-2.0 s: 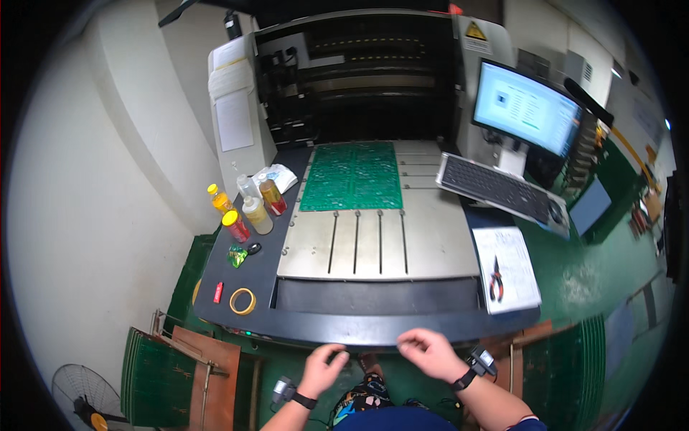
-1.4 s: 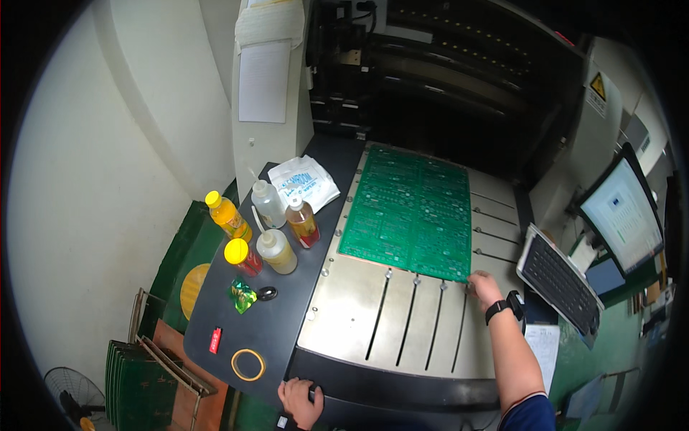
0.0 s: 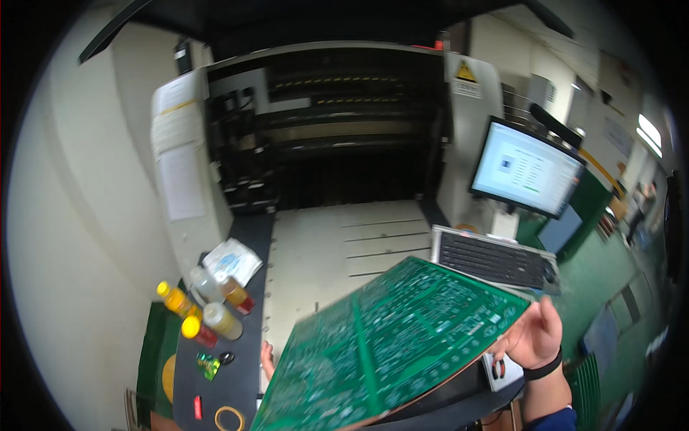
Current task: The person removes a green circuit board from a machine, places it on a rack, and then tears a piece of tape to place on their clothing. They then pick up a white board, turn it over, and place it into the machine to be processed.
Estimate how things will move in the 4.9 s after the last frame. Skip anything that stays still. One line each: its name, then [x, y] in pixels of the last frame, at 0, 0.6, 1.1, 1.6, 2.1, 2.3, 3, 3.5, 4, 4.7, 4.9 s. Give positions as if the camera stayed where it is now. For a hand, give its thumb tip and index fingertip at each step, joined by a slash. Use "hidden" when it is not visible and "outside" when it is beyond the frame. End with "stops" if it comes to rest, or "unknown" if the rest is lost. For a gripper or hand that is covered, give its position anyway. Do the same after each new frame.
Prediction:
green circuit board: [382, 343] [362, 333] [335, 253] [327, 258] [336, 253] [336, 253] [336, 253] [336, 253] hidden hidden hidden
left hand: [286, 356]/[276, 352] [279, 371]/[284, 369] [315, 430]/[311, 428] [320, 430]/[312, 428] [327, 427]/[325, 426] [348, 426]/[347, 423] outside outside outside unknown
right hand: [543, 303]/[495, 301] [451, 345]/[442, 341] [394, 268]/[394, 267] [380, 299]/[384, 291] [406, 389]/[404, 372] [406, 398]/[404, 384] outside unknown

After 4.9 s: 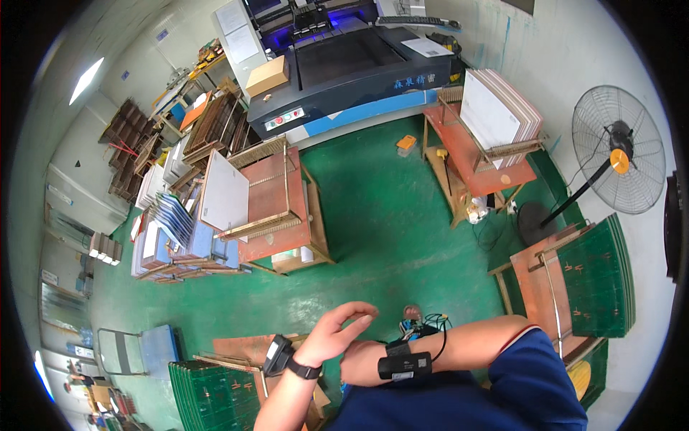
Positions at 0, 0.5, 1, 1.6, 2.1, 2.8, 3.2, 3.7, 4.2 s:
left hand: [367, 319]/[372, 310] [469, 299]/[472, 272] [438, 249]/[436, 257] [403, 201]/[396, 215] [395, 184]/[393, 200] [273, 121]/[286, 119] [267, 73]/[283, 76] [266, 24]/[284, 26] [341, 191]/[339, 197]
right hand: [358, 377]/[360, 373] [292, 208]/[310, 224] [401, 158]/[401, 158] [417, 232]/[411, 234] [408, 214]/[408, 221] [457, 205]/[456, 206] [452, 197]/[444, 195] [308, 240]/[300, 232] [340, 188]/[339, 189]

